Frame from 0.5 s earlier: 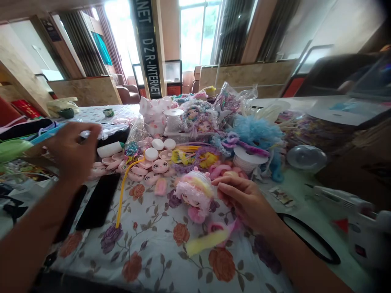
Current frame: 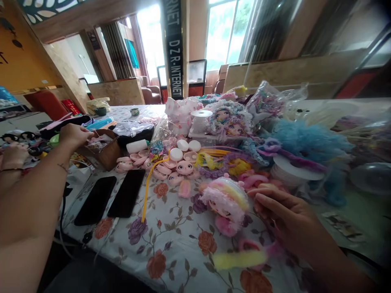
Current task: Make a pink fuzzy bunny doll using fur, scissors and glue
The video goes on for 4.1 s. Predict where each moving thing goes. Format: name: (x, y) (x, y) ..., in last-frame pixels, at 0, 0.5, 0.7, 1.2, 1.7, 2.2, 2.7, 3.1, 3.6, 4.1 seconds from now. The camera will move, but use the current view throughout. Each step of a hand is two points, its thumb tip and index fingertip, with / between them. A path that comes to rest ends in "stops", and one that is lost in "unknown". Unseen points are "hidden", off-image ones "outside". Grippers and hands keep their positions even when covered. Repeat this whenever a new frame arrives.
black-handled scissors: (348, 255) (348, 255) (348, 255) (348, 255) (348, 255) (348, 255) (348, 255) (348, 255) (332, 260) outside
left hand: (94, 113)/(92, 121) (211, 187)/(208, 187) (235, 217)/(243, 210) (224, 215)/(235, 211) (225, 216)/(234, 208) (226, 217)/(235, 212) (226, 216)/(235, 211) (229, 217)/(239, 214) (227, 216)/(238, 214) (218, 203)/(232, 200)
right hand: (257, 194)/(251, 194) (257, 199)/(253, 189) (256, 207)/(250, 204) (251, 216)/(246, 213) (249, 217)/(245, 214) (248, 215)/(241, 212) (255, 218)/(249, 213) (257, 222)/(243, 212) (345, 274)/(351, 266) outside

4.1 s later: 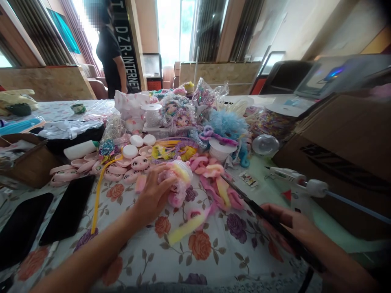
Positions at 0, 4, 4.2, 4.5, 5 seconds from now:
pink fuzzy bunny doll: (178, 181) (190, 181) (190, 182) (188, 182) (187, 182)
black-handled scissors: (264, 214) hidden (205, 225) stops
left hand: (167, 187)/(177, 182) (179, 183)/(183, 184) stops

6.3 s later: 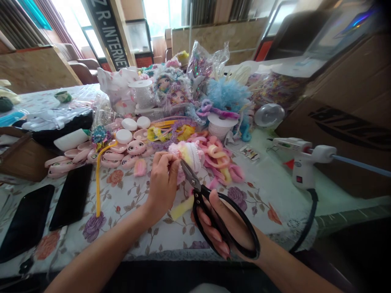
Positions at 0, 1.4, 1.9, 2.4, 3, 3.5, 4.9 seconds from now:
black-handled scissors: (205, 198) hidden hidden (206, 194) (212, 196) hidden (209, 146)
left hand: (176, 159)/(178, 164) (176, 161)/(178, 164) (176, 161)/(178, 164) (180, 161)/(181, 157) (178, 159)/(181, 161) (177, 155)/(178, 158) outside

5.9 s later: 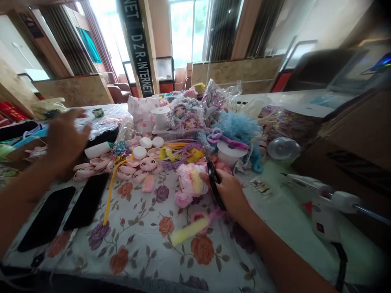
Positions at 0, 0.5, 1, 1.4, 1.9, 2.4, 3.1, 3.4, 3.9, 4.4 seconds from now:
black-handled scissors: (213, 177) (212, 176) (207, 178) (206, 175) (204, 174) (202, 176) (206, 176) (209, 178) (210, 178) (231, 199)
left hand: (99, 124)/(95, 117) (187, 190)/(191, 183) (184, 193)/(188, 185) (189, 194)/(193, 188) (189, 192)/(192, 182) (186, 182)/(183, 188) (181, 186)/(191, 180) (184, 190)/(192, 187) (182, 192)/(192, 185) (181, 190)/(192, 187)
right hand: (203, 173)/(212, 183) (203, 173)/(211, 181) (199, 178)/(205, 184) (197, 182)/(208, 183) (200, 180)/(206, 183) (200, 183)/(203, 185) (196, 176)/(204, 183) (197, 176)/(208, 184) (197, 177)/(209, 185) (229, 200)/(241, 207)

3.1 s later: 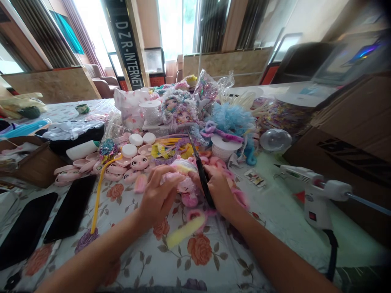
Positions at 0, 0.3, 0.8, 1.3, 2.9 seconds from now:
black-handled scissors: (201, 172) (204, 174) (205, 174) (227, 194) hidden
left hand: (174, 185)/(184, 177) (178, 188)/(186, 185) (176, 190)/(187, 183) (175, 189)/(186, 185) (177, 189)/(186, 187)
right hand: (190, 173)/(199, 179) (192, 172)/(203, 181) (191, 174)/(204, 181) (225, 196)/(237, 202) unknown

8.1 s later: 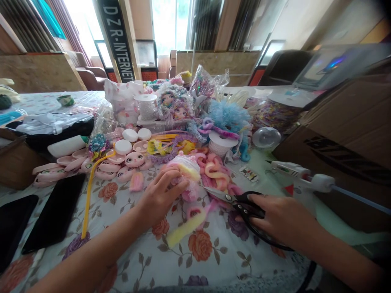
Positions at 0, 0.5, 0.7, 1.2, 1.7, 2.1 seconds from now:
black-handled scissors: (241, 206) (253, 210) stops
right hand: (248, 209)/(253, 208) (223, 188)/(211, 187) (194, 177)/(186, 178) (183, 178)/(188, 177) (187, 172)/(186, 174) (192, 172)/(192, 175)

